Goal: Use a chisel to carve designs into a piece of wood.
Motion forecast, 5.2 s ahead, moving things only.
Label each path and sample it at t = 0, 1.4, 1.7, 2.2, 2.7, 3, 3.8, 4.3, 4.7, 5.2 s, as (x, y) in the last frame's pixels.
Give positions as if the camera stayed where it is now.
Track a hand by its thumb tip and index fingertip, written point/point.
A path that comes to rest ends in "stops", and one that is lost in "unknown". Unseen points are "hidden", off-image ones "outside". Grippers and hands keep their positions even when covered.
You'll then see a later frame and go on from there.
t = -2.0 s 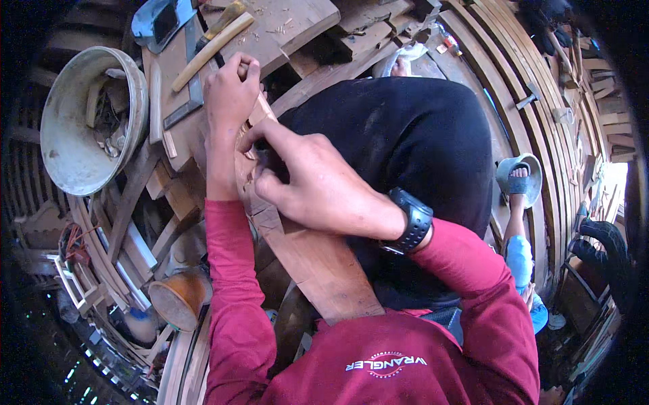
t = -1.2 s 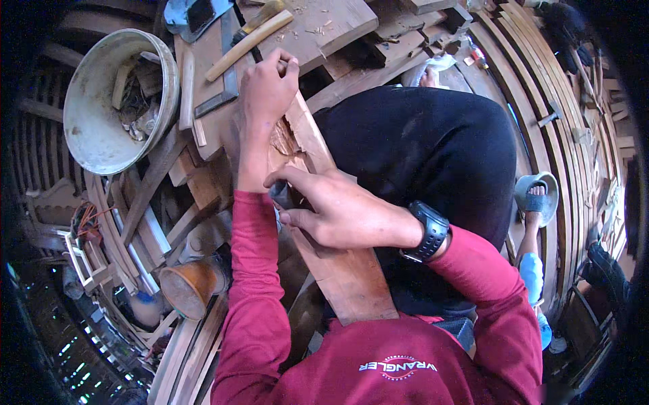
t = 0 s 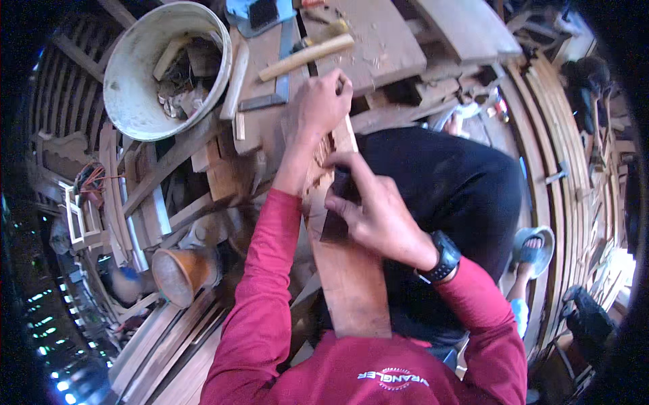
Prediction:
dark wide-bladed socket chisel: (339, 206) (334, 238) (334, 239) hidden hidden hidden (335, 232) (343, 212) (339, 231) (339, 223)
partly carved wooden plank: (343, 233) (346, 230) (344, 232) (321, 242) (311, 242) (325, 246) (349, 233) (350, 235) (344, 235) (344, 233)
left hand: (348, 82)/(344, 84) (330, 86)/(329, 86) (329, 89)/(327, 88) (311, 88)/(308, 87) (309, 88)/(306, 88) (313, 91)/(311, 90) (334, 80)/(329, 80) (339, 79)/(331, 77) (336, 83)/(330, 82) (331, 82)/(328, 81)
right hand: (331, 199)/(328, 161) (322, 222)/(309, 197) (315, 221)/(306, 195) (303, 215)/(298, 192) (307, 219)/(304, 194) (322, 218)/(319, 182) (333, 224)/(314, 196) (336, 198)/(325, 164) (332, 218)/(318, 188) (331, 208)/(318, 179)

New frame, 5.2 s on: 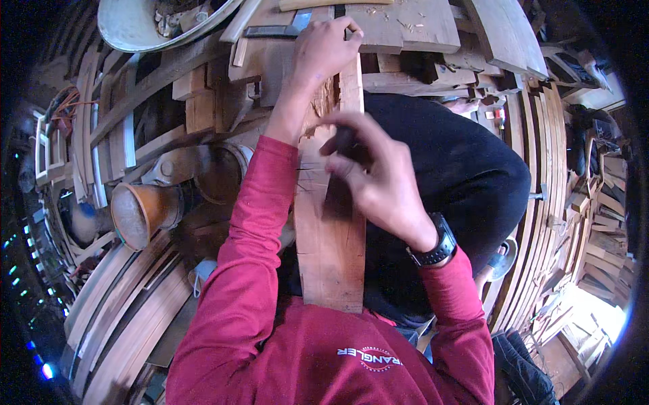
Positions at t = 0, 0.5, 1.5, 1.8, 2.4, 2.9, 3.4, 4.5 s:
dark wide-bladed socket chisel: (342, 177) (327, 196) (323, 193) (329, 182) (327, 190) (349, 164) (319, 208) (330, 174)
right hand: (335, 159)/(331, 123) (322, 180)/(309, 147) (323, 181)/(309, 148) (335, 162)/(330, 122) (335, 171)/(326, 132) (353, 148)/(361, 103) (315, 191)/(304, 151) (329, 160)/(331, 144)

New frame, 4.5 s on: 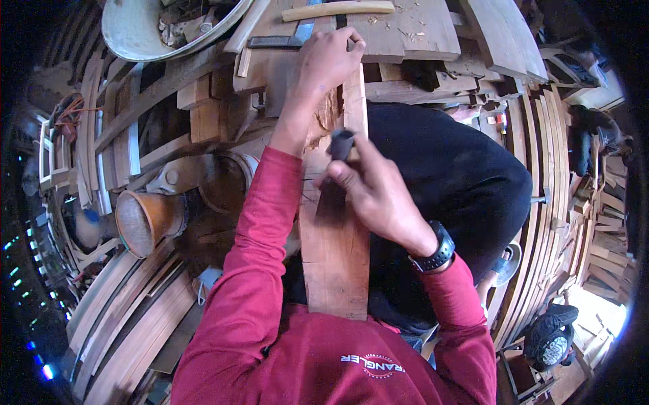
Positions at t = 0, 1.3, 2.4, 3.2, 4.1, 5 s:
dark wide-bladed socket chisel: (335, 182) (329, 203) (321, 205) (292, 178) (332, 219) (299, 213)
partly carved wooden plank: (335, 200) (332, 199) (319, 201) (292, 153) (332, 210) (313, 204)
left hand: (363, 42)/(354, 40) (361, 42)/(356, 40) (337, 61)/(320, 63) (302, 65)/(282, 72) (337, 69)/(312, 76) (323, 66)/(305, 66)
right hand: (333, 168)/(336, 153) (326, 188)/(333, 173) (315, 191)/(323, 173) (282, 190)/(297, 174) (318, 208)/(324, 183) (286, 201)/(298, 184)

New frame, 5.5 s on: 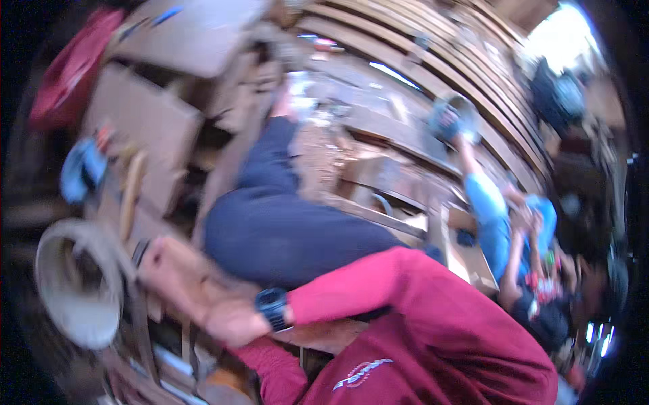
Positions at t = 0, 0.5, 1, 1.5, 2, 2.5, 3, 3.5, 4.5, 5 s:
dark wide-bladed socket chisel: hidden hidden hidden (235, 301) (256, 313) (273, 304) (283, 291) (284, 285) (275, 302) (256, 306)
partly carved wooden plank: (233, 309) (265, 332) (210, 278) (260, 295) (252, 302) (267, 293) (280, 271) (277, 268) (268, 286) (264, 291)
left hand: (163, 219)/(171, 221) (272, 68)/(286, 73) (159, 243)/(160, 261) (160, 225)/(165, 238) (161, 235)/(165, 257) (165, 229)/(168, 235) (164, 219)/(169, 225) (162, 222)/(167, 227) (165, 227)/(169, 240) (160, 227)/(167, 245)
right hand: (218, 332)/(219, 330) (173, 334)/(160, 322) (229, 324)/(227, 314) (248, 305)/(247, 293) (252, 312)/(245, 296) (256, 306)/(247, 284) (260, 287)/(250, 272) (260, 281)/(249, 265) (255, 300)/(246, 281) (238, 299)/(221, 281)

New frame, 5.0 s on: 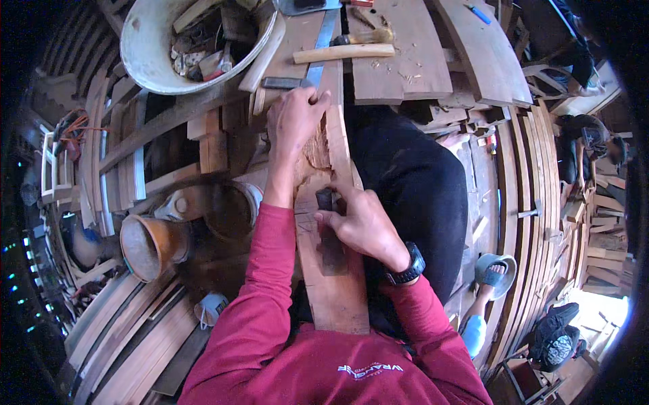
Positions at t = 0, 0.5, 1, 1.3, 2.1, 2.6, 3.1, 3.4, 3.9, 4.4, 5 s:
dark wide-bladed socket chisel: (330, 233) (322, 227) (329, 217) (324, 224) (308, 189) (287, 173) (249, 193) (319, 169) (328, 210) (338, 210) (342, 195)
partly carved wooden plank: (327, 228) (321, 225) (326, 217) (319, 223) (312, 214) (284, 189) (256, 185) (324, 183) (327, 206) (336, 210) (334, 208)
left hand: (328, 92)/(308, 106) (315, 94)/(299, 107) (271, 81)/(274, 95) (271, 201)/(269, 204) (484, 133)/(485, 144) (483, 144)/(473, 149) (476, 140)/(469, 138) (431, 164)/(425, 159) (317, 178)/(309, 174) (265, 180)/(262, 191) (351, 82)/(336, 82)
right hand: (323, 212)/(328, 185) (310, 207)/(319, 181) (321, 193)/(331, 170) (314, 194)/(325, 173) (307, 192)/(309, 176) (288, 188)/(296, 171) (243, 201)/(254, 172) (311, 173)/(327, 149) (317, 182)/(329, 158) (330, 183)/(342, 162) (330, 178)/(335, 154)

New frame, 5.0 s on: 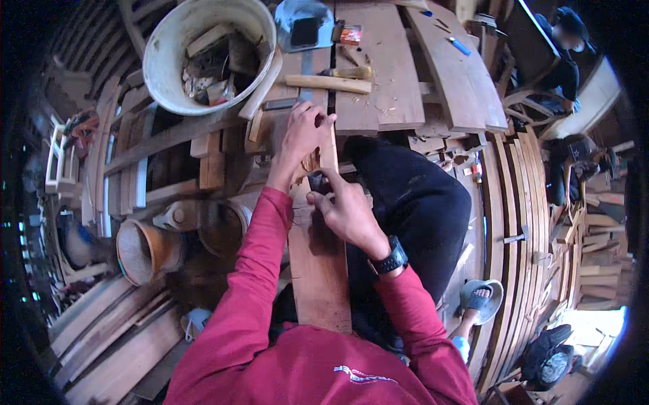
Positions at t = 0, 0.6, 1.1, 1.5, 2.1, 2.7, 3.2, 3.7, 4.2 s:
dark wide-bladed socket chisel: (321, 213) (307, 222) (306, 229) (305, 239) (311, 223) (312, 230) (303, 245) (305, 247) (307, 230)
left hand: (337, 116)/(324, 115) (338, 113)/(323, 117) (324, 110)/(315, 113) (323, 112)/(311, 117) (324, 113)/(312, 119) (327, 113)/(318, 114) (325, 113)/(315, 116) stops
right hand: (312, 197)/(317, 177) (304, 219)/(304, 183) (299, 212)/(304, 198) (298, 225)/(305, 213) (303, 213)/(308, 199) (304, 218)/(306, 204) (296, 235)/(293, 228) (299, 240)/(297, 224) (299, 228)/(295, 216)

